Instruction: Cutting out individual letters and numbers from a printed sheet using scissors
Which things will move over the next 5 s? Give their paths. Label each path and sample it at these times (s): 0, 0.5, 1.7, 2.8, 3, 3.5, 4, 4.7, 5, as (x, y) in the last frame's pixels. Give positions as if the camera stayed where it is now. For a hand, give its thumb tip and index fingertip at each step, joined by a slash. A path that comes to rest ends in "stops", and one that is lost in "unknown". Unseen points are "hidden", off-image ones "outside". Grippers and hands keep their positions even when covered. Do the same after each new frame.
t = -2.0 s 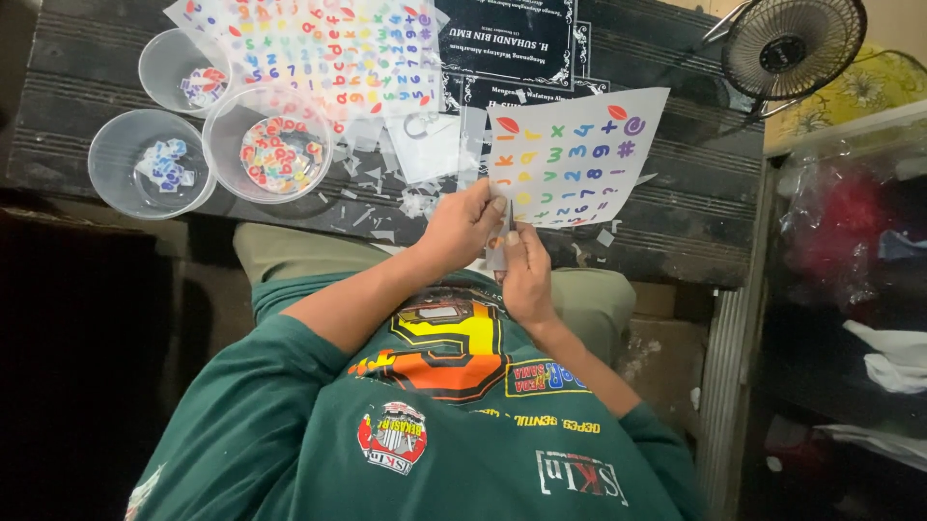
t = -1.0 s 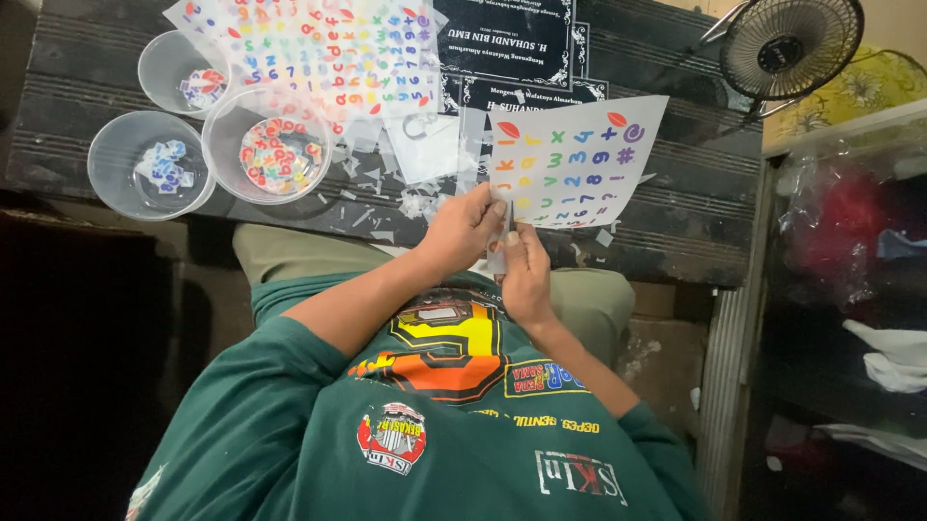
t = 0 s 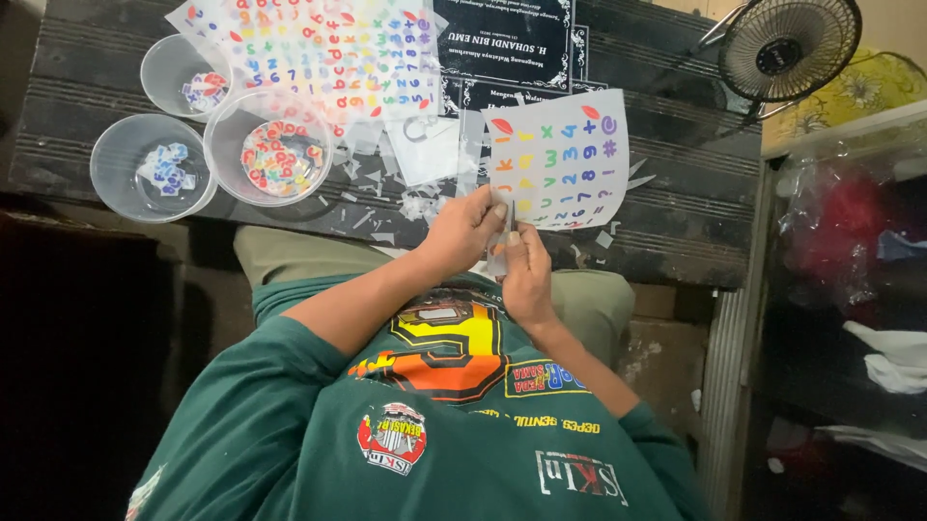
translucent sheet of colorful letters and numbers: (556, 164) (564, 164) (549, 165) (482, 183) (505, 187) (513, 214) (492, 181) (509, 203) (499, 154)
scissors with purple and white handles: (510, 232) (510, 232) (510, 232) (534, 235) (544, 228) (557, 214) (532, 217) (552, 236) (540, 235)
left hand: (498, 203)/(496, 217) (500, 205)/(495, 220) (494, 190)/(495, 200) (484, 209)/(494, 206) (493, 223)/(504, 227) (496, 214)/(497, 206) (488, 197)/(485, 198) (509, 185)/(504, 183) (512, 182)/(509, 183)
right hand: (516, 229)/(494, 246) (517, 227)/(496, 240) (515, 234)/(496, 248) (539, 237)/(523, 227) (543, 230)/(537, 213) (552, 219)/(551, 207) (535, 226)/(512, 221) (562, 229)/(537, 218) (553, 224)/(527, 213)

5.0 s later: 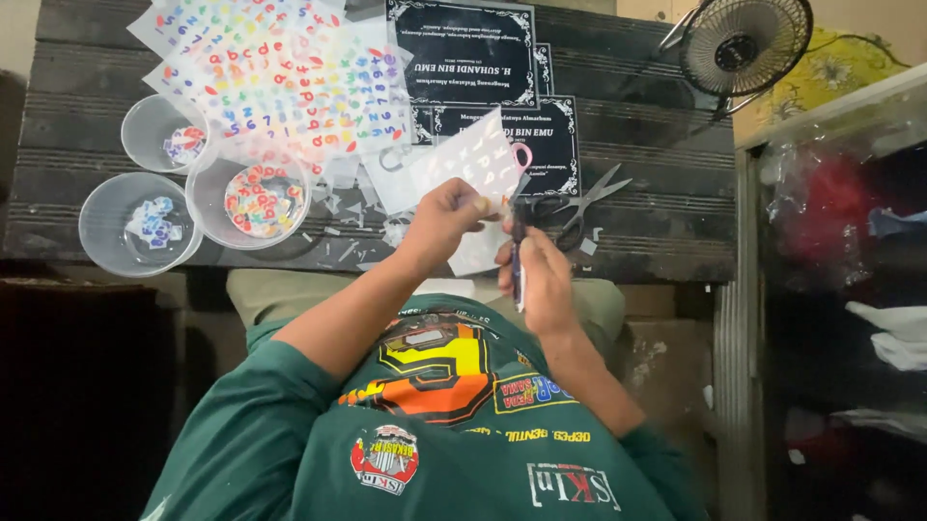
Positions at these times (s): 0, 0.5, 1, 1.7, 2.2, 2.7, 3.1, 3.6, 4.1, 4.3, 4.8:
translucent sheet of colorful letters and numbers: (471, 177) (480, 199) (480, 199) (499, 225) (504, 226) (498, 212) (496, 210) (499, 213) (496, 210) (495, 210) (502, 212)
scissors with purple and white handles: (517, 252) (491, 250) (491, 248) (490, 246) (488, 244) (496, 241) stops
left hand: (486, 202)/(484, 203) (476, 206)/(479, 212) (478, 212)/(481, 215) (481, 214)/(478, 223) (476, 220)/(476, 225) (489, 214)/(490, 226) (498, 217)/(498, 230) (491, 221)/(493, 233) stops
right hand: (528, 240)/(503, 231) (499, 242)/(475, 253) (497, 241)/(473, 260) (498, 243)/(474, 264) (491, 245)/(475, 271) (501, 240)/(481, 265) (506, 239)/(486, 265) stops

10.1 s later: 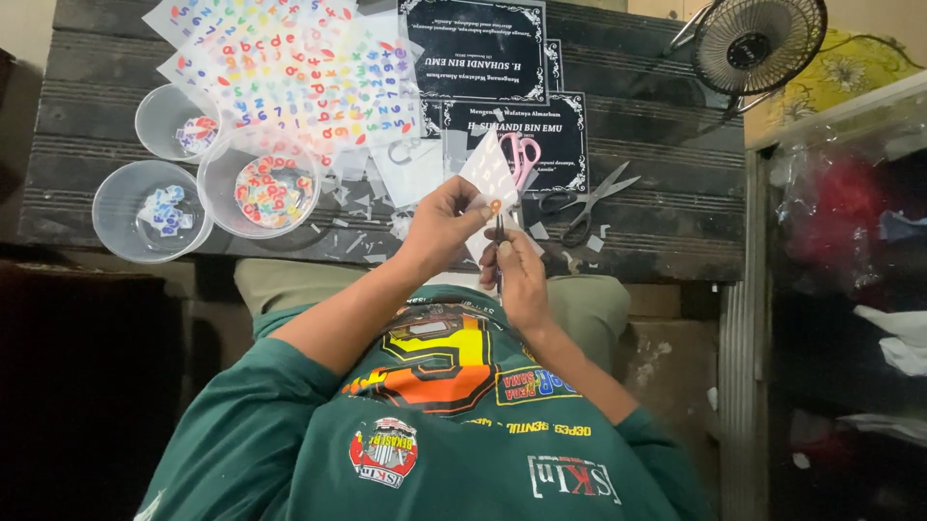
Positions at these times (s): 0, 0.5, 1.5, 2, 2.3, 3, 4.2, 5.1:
translucent sheet of colorful letters and numbers: (490, 191) (468, 196) (482, 192) (481, 190) (483, 197) (504, 193) (499, 194) (469, 204)
scissors with purple and white handles: (500, 243) (501, 250) (498, 255) (498, 257) (503, 257) (505, 245) (506, 241) (506, 218)
left hand: (484, 212)/(482, 207) (473, 207)/(470, 202) (473, 218)/(475, 215) (482, 221)/(485, 220) (476, 225)/(480, 225) (485, 236)/(482, 239) (485, 223)/(485, 227) (486, 208)/(485, 213)
right hand: (506, 242)/(486, 238) (509, 246)/(486, 236) (507, 249)/(483, 247) (506, 253)/(480, 252) (508, 246)/(486, 260) (508, 244)/(491, 263) (509, 242)/(494, 263) (502, 227)/(488, 243)

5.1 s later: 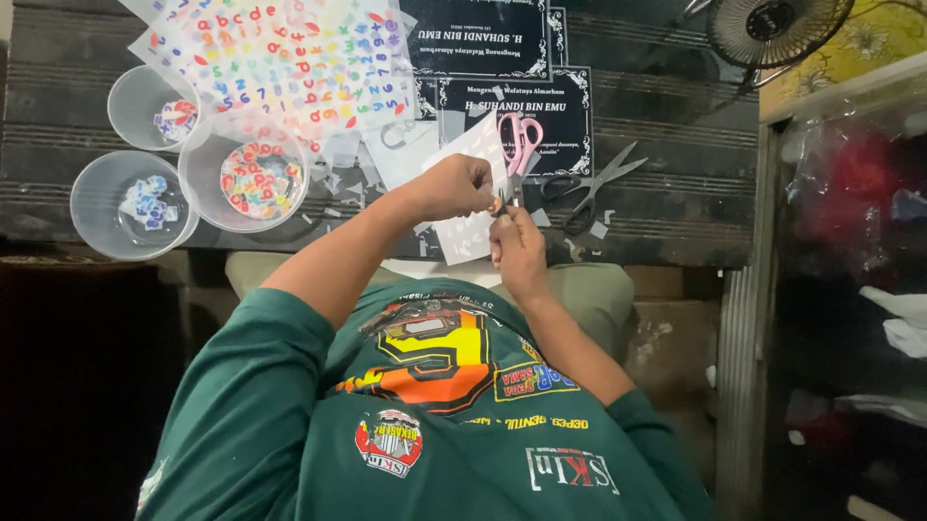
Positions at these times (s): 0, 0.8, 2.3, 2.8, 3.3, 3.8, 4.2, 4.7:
translucent sheet of colorful letters and numbers: (469, 195) (401, 234) (412, 179) stops
scissors with purple and white handles: (508, 207) (520, 228) (531, 229) (538, 213) (538, 207) (577, 203) (625, 209) (545, 231)
small cutout with an orange letter: hidden (479, 200) (510, 219) (510, 198) (497, 202) (573, 286) (544, 253) (512, 216)
left hand: (487, 195)/(486, 200) (471, 199)/(470, 198) (437, 243)/(429, 198) (499, 191)/(495, 188) (488, 208)/(485, 208) (554, 289)/(557, 273) (572, 319)/(570, 312) (493, 223)/(493, 220)
right hand: (503, 216)/(489, 233) (531, 217)/(508, 212) (525, 214)/(524, 211) (527, 189)/(529, 188) (520, 198)/(519, 193) (571, 188)/(561, 174) (638, 198)/(627, 175) (558, 220)/(541, 189)

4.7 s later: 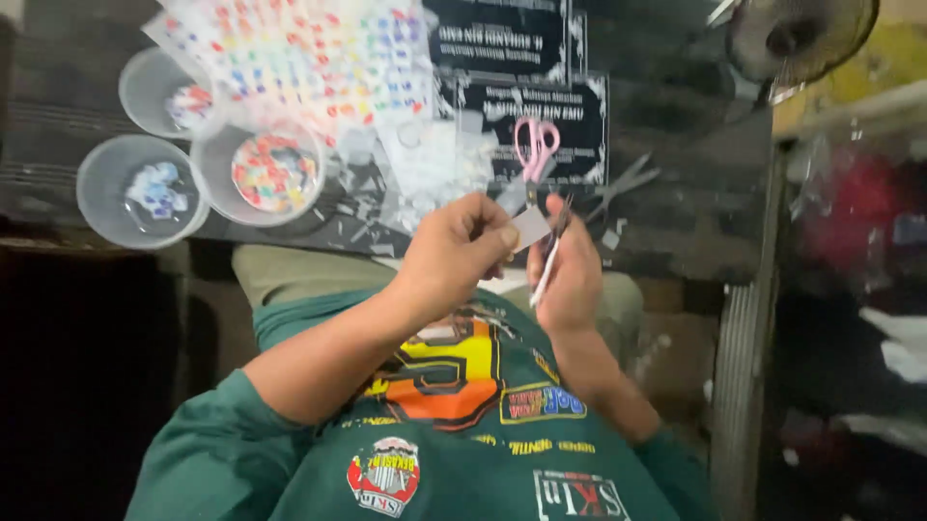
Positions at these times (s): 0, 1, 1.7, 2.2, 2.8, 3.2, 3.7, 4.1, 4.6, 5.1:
scissors with purple and white handles: (555, 243) (511, 256) (507, 255) (505, 249) (509, 238) stops
small cutout with an orange letter: (527, 229) (497, 198) (499, 199) (501, 199) (508, 204) stops
left hand: (508, 235)/(508, 232) (483, 203)/(484, 204) (483, 206)/(485, 208) (488, 208)/(486, 209) (496, 215)/(493, 215) stops
right hand: (568, 233)/(552, 201) (518, 245)/(497, 227) (514, 244)/(494, 229) (516, 241)/(492, 234) (513, 233)/(491, 249) stops

